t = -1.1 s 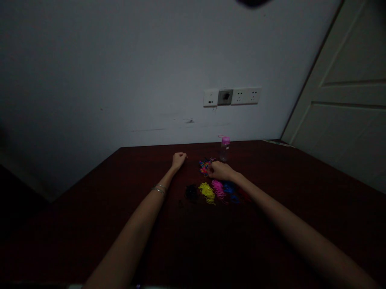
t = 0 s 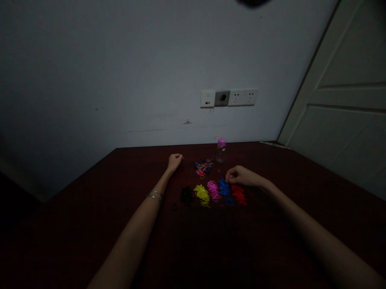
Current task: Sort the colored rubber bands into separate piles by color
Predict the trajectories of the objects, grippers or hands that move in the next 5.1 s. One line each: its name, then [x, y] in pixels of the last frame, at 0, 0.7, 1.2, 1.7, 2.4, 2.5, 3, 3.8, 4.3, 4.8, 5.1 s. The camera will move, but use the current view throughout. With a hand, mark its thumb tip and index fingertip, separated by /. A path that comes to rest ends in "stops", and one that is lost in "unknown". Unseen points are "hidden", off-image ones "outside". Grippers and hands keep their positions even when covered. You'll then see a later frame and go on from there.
yellow rubber band: hidden hidden hidden hidden [202, 171] [201, 174] [199, 186] hidden hidden hidden hidden
left hand: [182, 156]/[184, 160] [183, 156]/[185, 160] [198, 172]/[199, 172] [198, 178]/[201, 179] [199, 175]/[201, 178] [199, 178]/[200, 180] [197, 189]/[199, 191] [183, 154]/[183, 159] [180, 154]/[182, 159] stops
right hand: [230, 182]/[227, 183] [234, 166]/[233, 167] [234, 167]/[232, 168] [234, 169]/[232, 169] [233, 168]/[231, 169] [233, 168]/[231, 169] [233, 169]/[231, 169] [234, 168]/[232, 169] [234, 168]/[231, 169] [217, 171]/[214, 169] [214, 170]/[212, 167]

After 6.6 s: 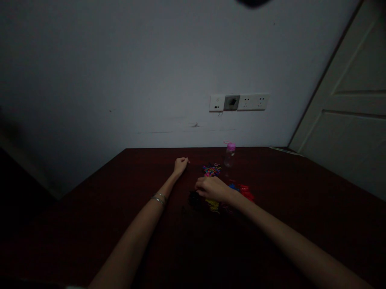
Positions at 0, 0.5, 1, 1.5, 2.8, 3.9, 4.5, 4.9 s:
left hand: [187, 159]/[190, 163] [187, 159]/[189, 164] [188, 158]/[189, 163] [202, 176]/[203, 175] [206, 180]/[209, 180] [200, 162]/[198, 166] [193, 159]/[193, 164] [192, 160]/[193, 164]
right hand: [200, 191]/[198, 191] [223, 173]/[221, 173] [238, 168]/[237, 168] [237, 169]/[236, 170] [236, 169]/[235, 170] [236, 170]/[235, 171] [234, 173]/[231, 172] [220, 179]/[217, 178]

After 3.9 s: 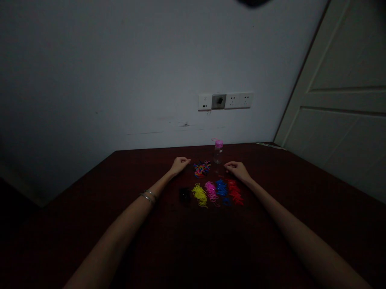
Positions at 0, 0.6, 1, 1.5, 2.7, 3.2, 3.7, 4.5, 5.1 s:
red rubber band: hidden hidden hidden [204, 177] [207, 169] [210, 171] hidden hidden hidden
right hand: [226, 167]/[225, 168] [224, 169]/[221, 169] [210, 176]/[208, 175] [205, 178]/[203, 182] [212, 170]/[206, 171] [212, 171]/[211, 176] unknown

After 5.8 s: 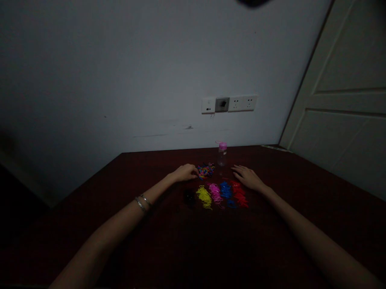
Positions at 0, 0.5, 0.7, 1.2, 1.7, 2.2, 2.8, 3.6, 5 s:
blue rubber band: hidden hidden hidden hidden [195, 176] [192, 197] [191, 197] [193, 198] [194, 191]
left hand: [196, 177]/[200, 176] [198, 178]/[200, 178] [198, 178]/[200, 178] [197, 177]/[198, 178] [191, 178]/[194, 179] [187, 194]/[192, 196] [188, 188]/[190, 187] [189, 198]/[193, 198] [192, 194]/[192, 191]

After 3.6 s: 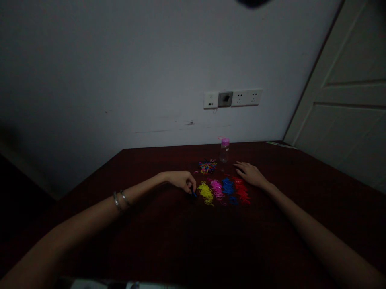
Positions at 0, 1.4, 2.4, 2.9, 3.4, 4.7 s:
blue rubber band: [194, 193] [195, 187] [226, 181] hidden hidden hidden
left hand: [190, 194]/[194, 194] [193, 190]/[194, 187] [224, 182]/[226, 180] [187, 154]/[188, 157] [179, 155]/[181, 158] [180, 156]/[182, 159]
right hand: [236, 170]/[233, 165] [237, 170]/[233, 165] [236, 171]/[233, 165] [237, 170]/[233, 165] [237, 170]/[234, 165] [200, 172]/[191, 167]

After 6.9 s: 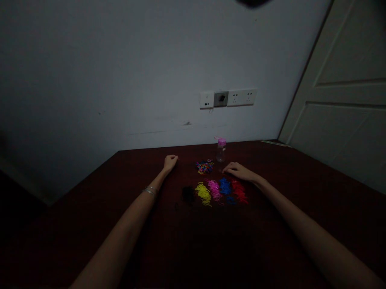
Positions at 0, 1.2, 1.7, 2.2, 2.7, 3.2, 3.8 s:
yellow rubber band: hidden hidden [199, 171] [199, 169] [202, 185] [203, 192] hidden
left hand: [177, 157]/[179, 160] [198, 173]/[199, 171] [197, 172]/[198, 171] [196, 170]/[197, 170] [200, 186]/[202, 187] [201, 194]/[203, 195] [184, 159]/[183, 163]

